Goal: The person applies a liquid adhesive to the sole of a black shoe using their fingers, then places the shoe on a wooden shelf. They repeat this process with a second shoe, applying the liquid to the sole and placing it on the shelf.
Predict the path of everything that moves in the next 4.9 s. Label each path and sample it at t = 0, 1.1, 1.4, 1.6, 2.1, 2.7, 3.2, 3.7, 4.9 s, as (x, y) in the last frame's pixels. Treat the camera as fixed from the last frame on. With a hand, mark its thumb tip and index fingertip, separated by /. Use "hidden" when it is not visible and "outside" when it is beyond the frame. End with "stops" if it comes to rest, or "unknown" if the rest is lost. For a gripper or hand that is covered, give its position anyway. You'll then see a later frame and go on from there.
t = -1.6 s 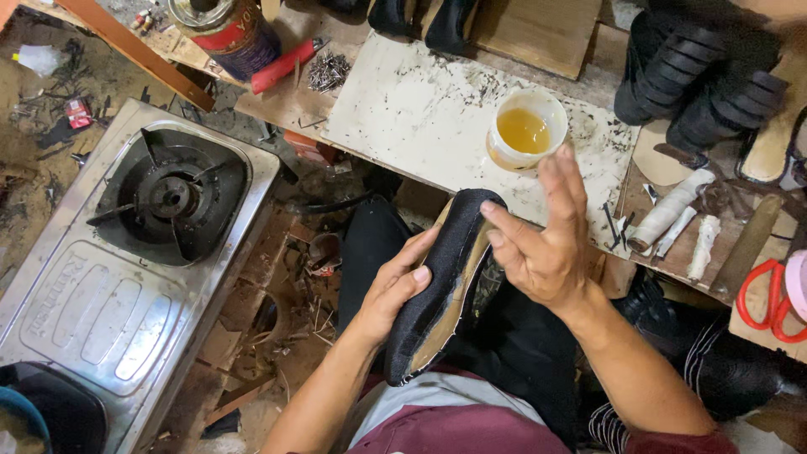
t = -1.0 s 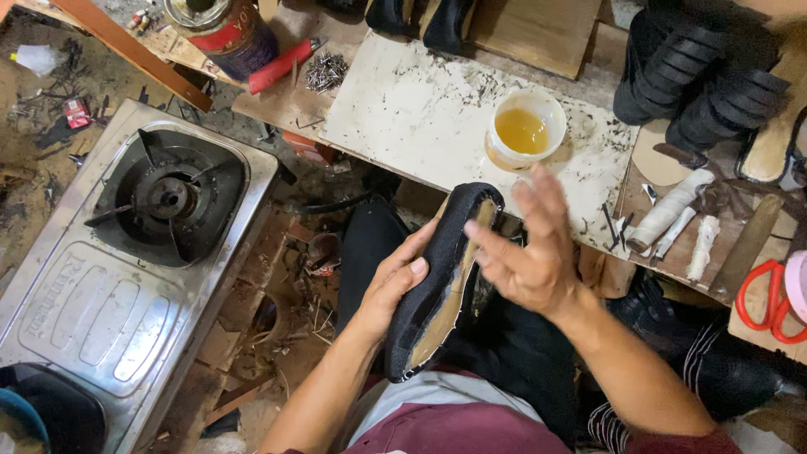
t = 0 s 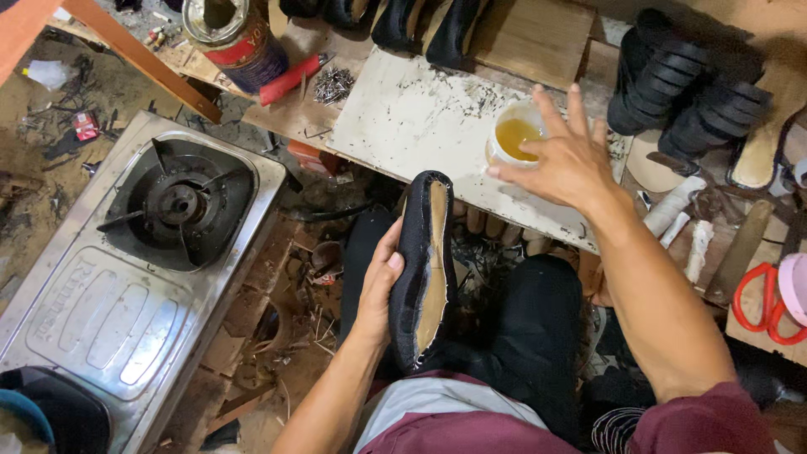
black shoe on wooden last: (422, 271) (449, 253) (450, 254) (450, 255) (436, 258) (424, 262) (453, 234) (457, 245) (450, 254)
left hand: (398, 255)/(409, 217) (424, 254)/(421, 208) (425, 250)/(426, 209) (424, 247)/(426, 207) (409, 242)/(421, 215) (385, 257)/(409, 214) (419, 230)/(441, 184) (427, 235)/(446, 193) (422, 232)/(456, 210)
right hand: (498, 169)/(521, 151) (463, 307)/(445, 284) (461, 306)/(445, 284) (459, 306)/(445, 284) (461, 292)/(455, 275) (509, 160)/(530, 154) (452, 311)/(437, 274) (461, 297)/(447, 270) (445, 345)/(426, 322)

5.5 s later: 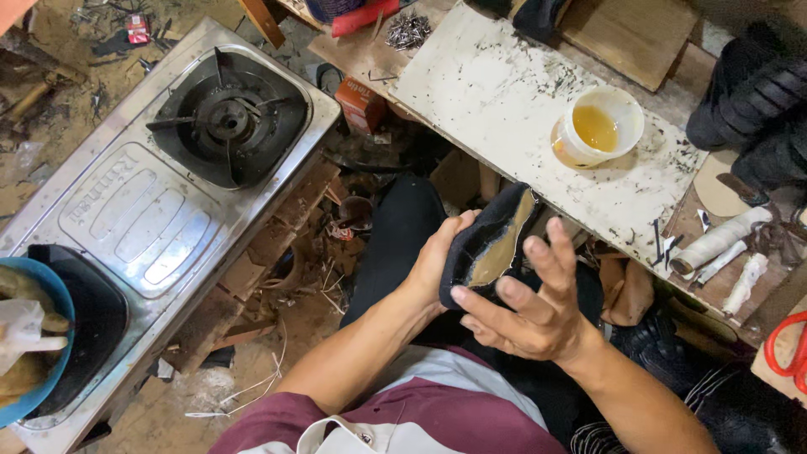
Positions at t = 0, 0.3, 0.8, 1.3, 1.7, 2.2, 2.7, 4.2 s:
black shoe on wooden last: (487, 246) (485, 246) (486, 235) (491, 238) (478, 235) (459, 242) (491, 241) (470, 218)
left hand: (464, 215)/(496, 215) (462, 213)/(497, 215) (466, 214)/(477, 183) (470, 228)/(477, 191) (446, 229)/(470, 188) (415, 231)/(459, 193) (451, 226)/(497, 189) (443, 198)/(463, 178)
right hand: (461, 319)/(453, 296) (470, 323)/(463, 304) (471, 339)/(462, 318) (484, 314)/(472, 292) (540, 234)/(539, 216) (571, 148)/(595, 146) (565, 223)/(543, 192) (473, 294)/(461, 267)

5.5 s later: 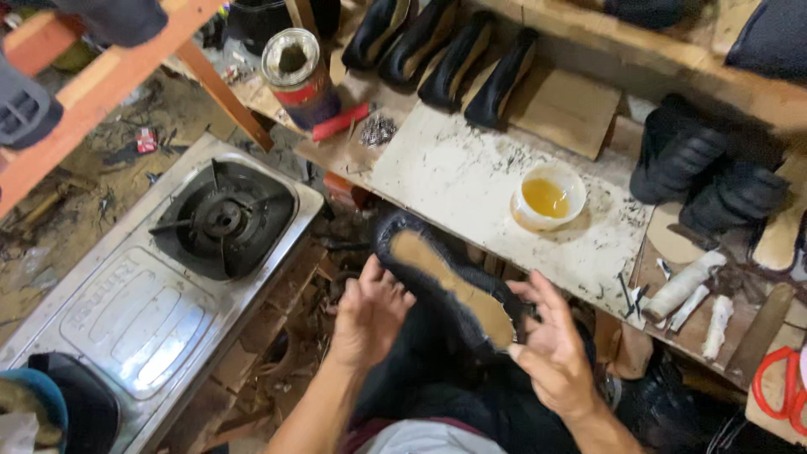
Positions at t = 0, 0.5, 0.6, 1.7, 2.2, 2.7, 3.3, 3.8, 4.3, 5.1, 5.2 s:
black shoe on wooden last: (450, 282) (471, 297) (459, 227) hidden hidden hidden hidden hidden hidden hidden hidden
black shoe on wooden last: hidden hidden hidden hidden hidden hidden hidden hidden outside (510, 234) (509, 243)
left hand: (354, 281)/(403, 240) (374, 279)/(401, 280) (356, 247)/(396, 236) unknown
right hand: (515, 351)/(534, 274) (580, 304)/(611, 246) (595, 271)/(630, 222) (581, 262)/(595, 236) (582, 256)/(590, 235) (576, 250)/(585, 230) (588, 255)/(597, 236) (597, 262)/(607, 243) (603, 243)/(610, 228) (519, 268)/(549, 203) (524, 266)/(528, 205)

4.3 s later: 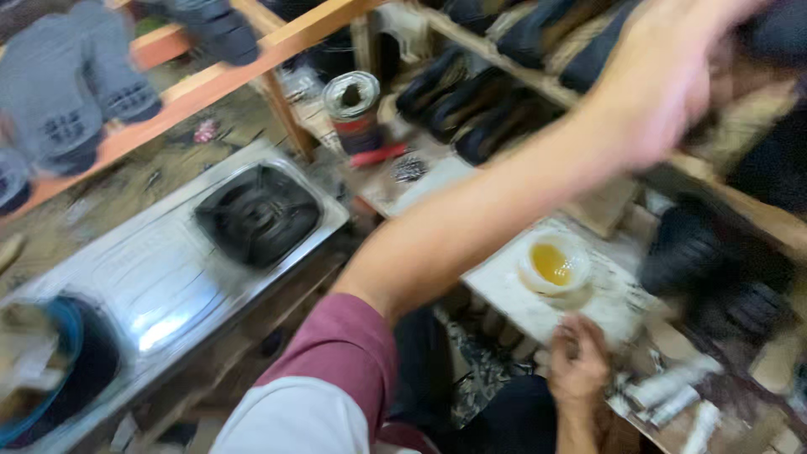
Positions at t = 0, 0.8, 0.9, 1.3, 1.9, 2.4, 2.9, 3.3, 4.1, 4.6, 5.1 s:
black shoe on wooden last: (763, 76) (471, 295) (474, 303) (474, 321) (463, 328) hidden hidden hidden (458, 363) (455, 350) (431, 345)
gray rubber sole: (50, 107) (50, 107) (50, 107) (50, 107) outside outside (123, 35) (123, 35) hidden hidden hidden
stacked gray rubber soles: hidden (76, 97) (76, 97) (76, 97) (58, 76) (44, 59) (139, 65) (139, 65) (139, 65) hidden hidden
left hand: outside (438, 320)/(440, 296) (395, 304)/(397, 262) (85, 174)/(13, 81) (153, 87)/(103, 37) (25, 27)/(31, 46) (87, 58)/(40, 26) outside unknown
right hand: (559, 326)/(569, 312) (473, 328)/(516, 276) (480, 328)/(500, 273) (481, 336)/(507, 282) (468, 342)/(499, 287) unknown

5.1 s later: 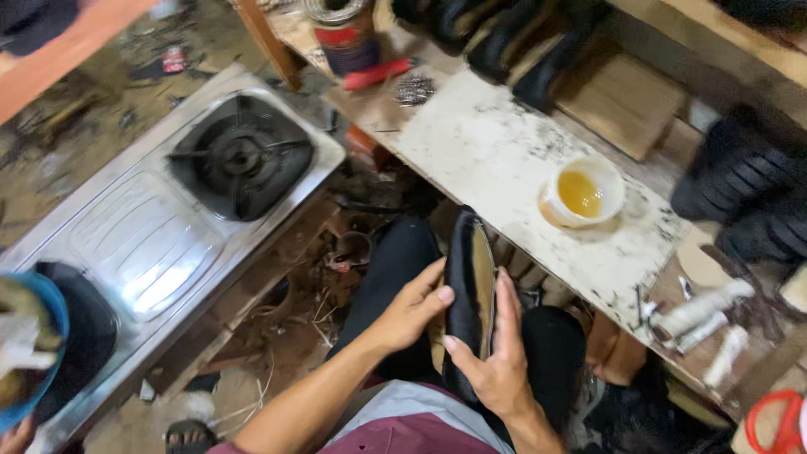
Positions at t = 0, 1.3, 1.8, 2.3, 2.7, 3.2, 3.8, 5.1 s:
black shoe on wooden last: (468, 300) (424, 314) (442, 326) (469, 330) (479, 333) (474, 333) (470, 325) (481, 325)
left hand: (451, 292)/(459, 259) (392, 275)/(429, 271) (415, 290)/(448, 268) (454, 312)/(482, 269) (472, 322)/(496, 272) (468, 317)/(491, 271) (454, 305)/(474, 257) (474, 313)/(495, 263)
right hand: (451, 341)/(503, 277) (544, 236)/(570, 206) (551, 229)/(575, 214) (535, 308)/(523, 277) (542, 297)/(534, 265) (522, 301)/(515, 277) (541, 232)/(568, 210) (540, 297)/(534, 274)

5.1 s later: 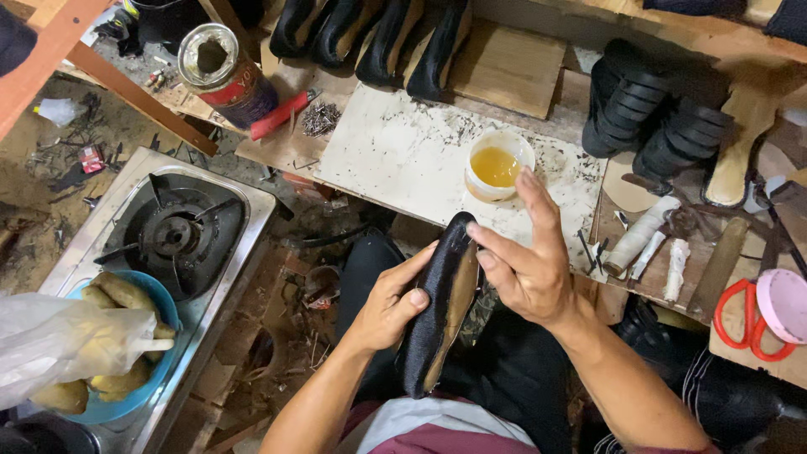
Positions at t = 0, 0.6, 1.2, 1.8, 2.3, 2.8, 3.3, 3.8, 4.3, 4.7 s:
black shoe on wooden last: (440, 305) (429, 300) (404, 299) (414, 302) (431, 307) (426, 309) (421, 305) (408, 281) (411, 261) (436, 273)
left hand: (426, 296)/(438, 243) (418, 280)/(429, 237) (373, 269)/(392, 233) (391, 278)/(403, 235) (413, 279)/(425, 237) (411, 272)/(430, 239) (405, 263)/(424, 237) (372, 267)/(399, 245) (383, 271)/(394, 231) (413, 287)/(418, 240)
right hand: (478, 260)/(465, 241) (455, 262)/(442, 246) (487, 184)/(505, 174) (500, 173)/(511, 182) (447, 276)/(430, 251) (450, 288)/(434, 280) (441, 303)/(427, 290) (471, 195)/(489, 162) (481, 253)/(470, 254) (449, 292)/(434, 267)

